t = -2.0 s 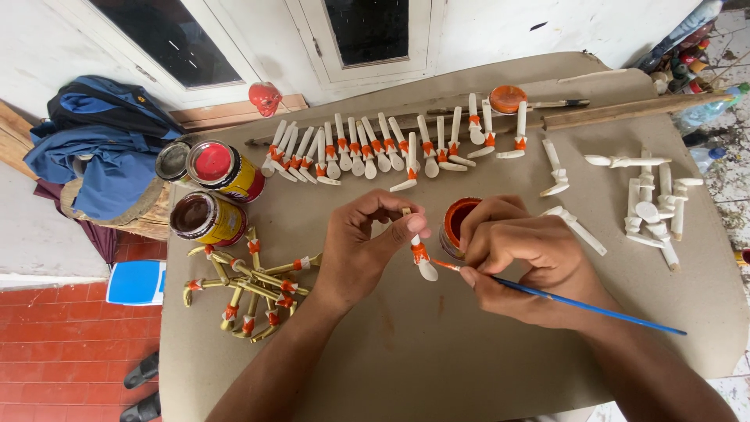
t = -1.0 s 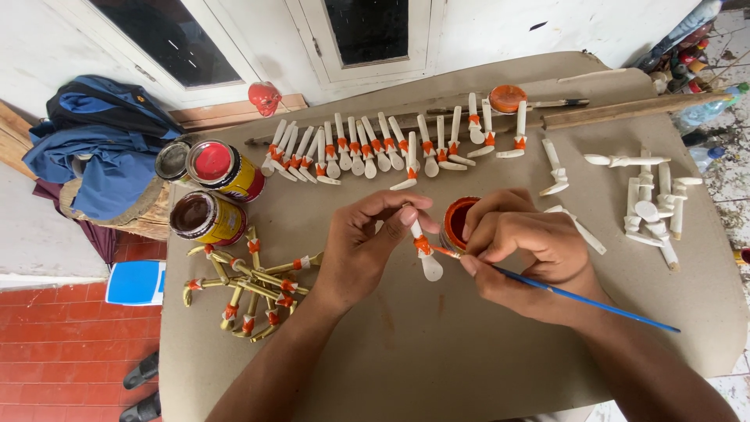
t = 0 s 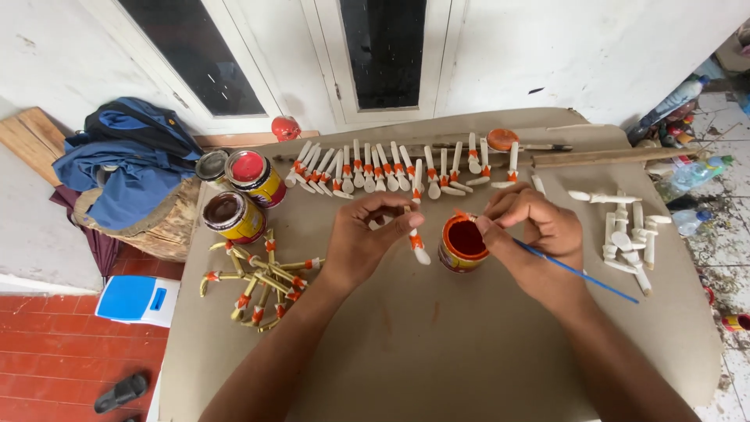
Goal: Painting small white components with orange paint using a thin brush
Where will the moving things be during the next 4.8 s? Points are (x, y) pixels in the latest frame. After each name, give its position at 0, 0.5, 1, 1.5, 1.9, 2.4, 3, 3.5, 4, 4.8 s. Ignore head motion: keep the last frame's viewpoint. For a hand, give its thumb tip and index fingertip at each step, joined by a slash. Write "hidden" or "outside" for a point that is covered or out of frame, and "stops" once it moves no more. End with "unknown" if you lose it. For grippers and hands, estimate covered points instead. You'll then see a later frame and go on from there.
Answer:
thin blue paintbrush: (551, 259) (541, 249) (537, 249) (540, 247) (548, 246) (591, 197) (683, 184) (696, 165) (708, 165) (524, 214)
small white leg-shaped piece with orange band: (416, 239) (396, 199) (389, 185) (390, 185) (390, 187) (387, 186) stops
small white leg-shaped piece: (605, 198) (605, 198) (605, 198) (605, 198) (605, 198) (605, 198) (605, 198) (619, 194) (531, 149) (405, 246)
left hand: (423, 219)/(415, 208) (410, 176)/(394, 171) (389, 166)/(395, 153) (389, 170)/(397, 155) (387, 165)/(393, 149) (479, 194)/(489, 184) (551, 203)/(554, 203) (582, 200)/(585, 202) (522, 179)/(525, 161) (411, 261)/(403, 253)
right hand: (477, 222)/(498, 233) (479, 214)/(494, 228) (476, 217)/(495, 231) (481, 214)/(496, 229) (485, 212)/(501, 229) (541, 166)/(550, 165) (659, 136)/(661, 135) (693, 138)/(698, 127) (683, 134)/(644, 136) (504, 210)/(480, 222)

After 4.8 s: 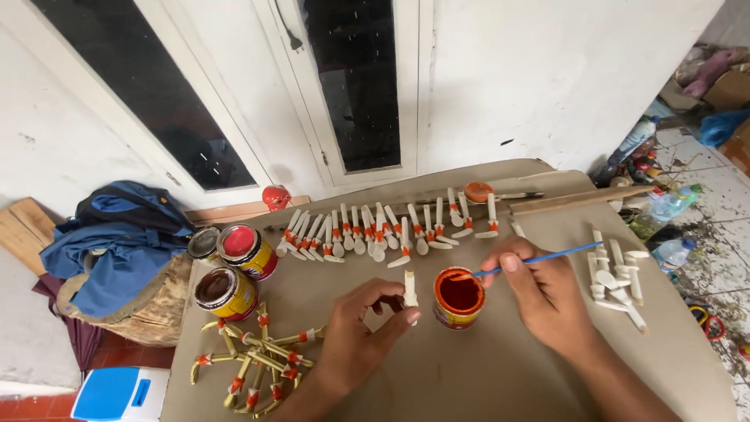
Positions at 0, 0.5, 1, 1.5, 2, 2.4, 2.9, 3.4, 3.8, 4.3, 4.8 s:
thin blue paintbrush: (527, 261) (534, 262) (527, 256) (510, 262) (500, 267) (531, 252) (544, 245) (543, 274) (533, 259) (547, 259) (527, 290)
small white leg-shaped piece: (410, 295) (396, 285) (401, 292) (403, 294) (409, 298) (408, 297) (399, 294) stops
left hand: (417, 310)/(408, 302) (406, 294)/(411, 286) (408, 295)/(412, 283) (409, 296)/(408, 289) (414, 300)/(413, 292) (413, 299)/(414, 290) (403, 291)/(401, 297) (405, 296)/(404, 292) (402, 292)/(397, 289) (400, 291)/(396, 288) (402, 292)/(404, 294)
right hand: (508, 258)/(484, 270) (515, 259)/(502, 274) (510, 252)/(504, 264) (481, 267)/(492, 267) (481, 267)/(489, 282) (532, 237)/(513, 255) (515, 256)/(529, 250) (492, 275)/(501, 274) (490, 261)/(496, 268) (499, 257)/(504, 264) (481, 300)/(482, 289)

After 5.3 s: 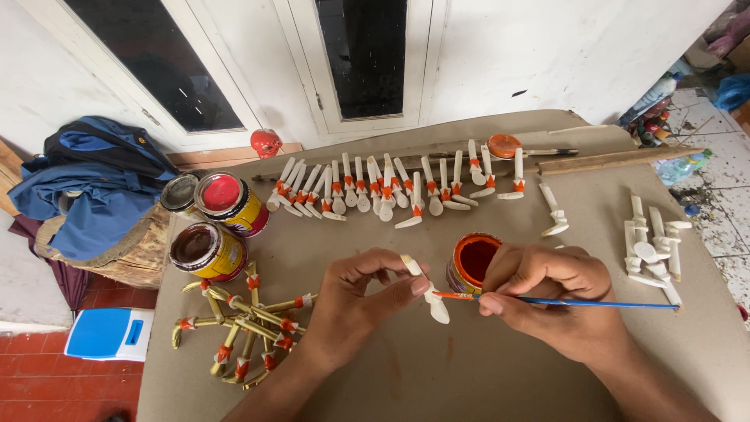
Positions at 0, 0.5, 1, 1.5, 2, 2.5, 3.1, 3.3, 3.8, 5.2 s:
thin blue paintbrush: (557, 301) (554, 301) (555, 296) (562, 302) (556, 305) (553, 299) (558, 294) (561, 296) (559, 297) (542, 318)
left hand: (427, 285)/(420, 287) (428, 288)/(420, 286) (427, 287)/(423, 286) (432, 293)/(420, 287) (434, 298)/(411, 295) (433, 297)/(420, 289) (430, 290)/(426, 278) (427, 286)/(421, 273) (420, 279)/(413, 268) (431, 304)/(389, 292)
right hand: (487, 299)/(521, 302) (483, 299)/(516, 301) (486, 292)/(523, 293) (493, 304)/(527, 306) (483, 310)/(517, 309) (484, 299)/(522, 303) (493, 293)/(532, 296) (494, 298)/(531, 299) (494, 301)/(532, 299) (463, 319)/(493, 317)

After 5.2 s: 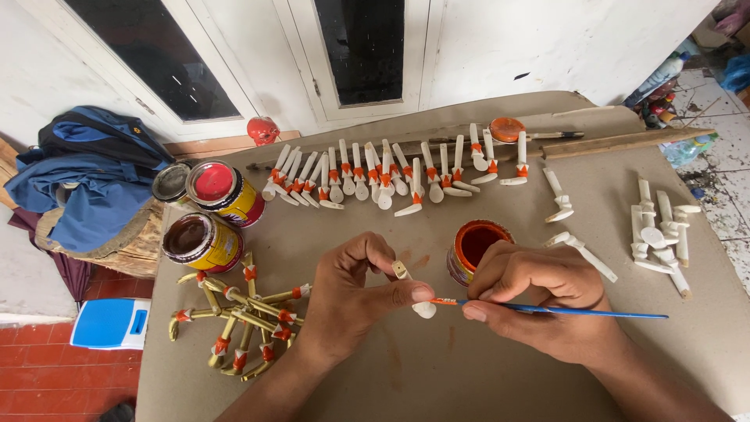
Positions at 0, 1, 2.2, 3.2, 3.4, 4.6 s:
left hand: (431, 296)/(387, 284) (428, 287)/(400, 275) (428, 287)/(406, 276) (429, 288)/(398, 280) (431, 289)/(397, 281) (434, 286)/(390, 287)
right hand: (464, 311)/(496, 309) (469, 310)/(500, 308) (478, 310)/(512, 307) (472, 311)/(509, 312) (477, 305)/(514, 307) (468, 307)/(505, 312)

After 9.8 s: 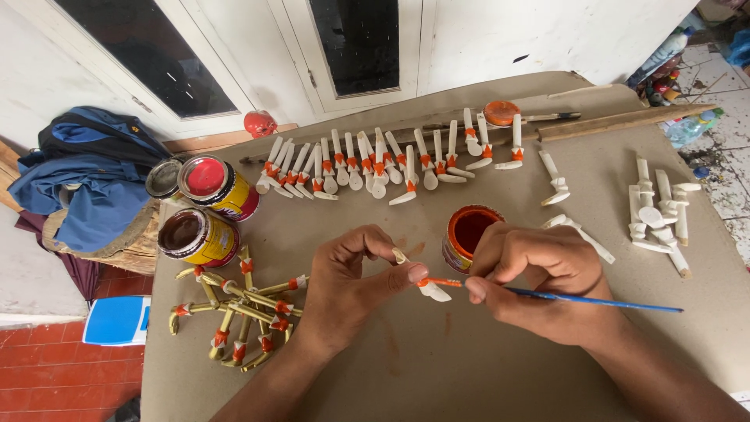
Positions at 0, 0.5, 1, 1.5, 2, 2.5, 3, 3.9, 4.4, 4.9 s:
left hand: (425, 272)/(396, 269) (425, 273)/(401, 265) (421, 271)/(404, 261) (423, 272)/(407, 263) (422, 268)/(411, 265) (421, 266)/(408, 266) (422, 266)/(411, 265) (423, 267)/(410, 261) (422, 267)/(410, 262) (420, 266)/(404, 264)
right hand: (465, 286)/(506, 295) (471, 289)/(519, 295) (470, 279)/(518, 288) (471, 287)/(521, 294) (475, 273)/(519, 282) (474, 283)/(520, 290) (467, 283)/(507, 294) (467, 283)/(512, 292) stops

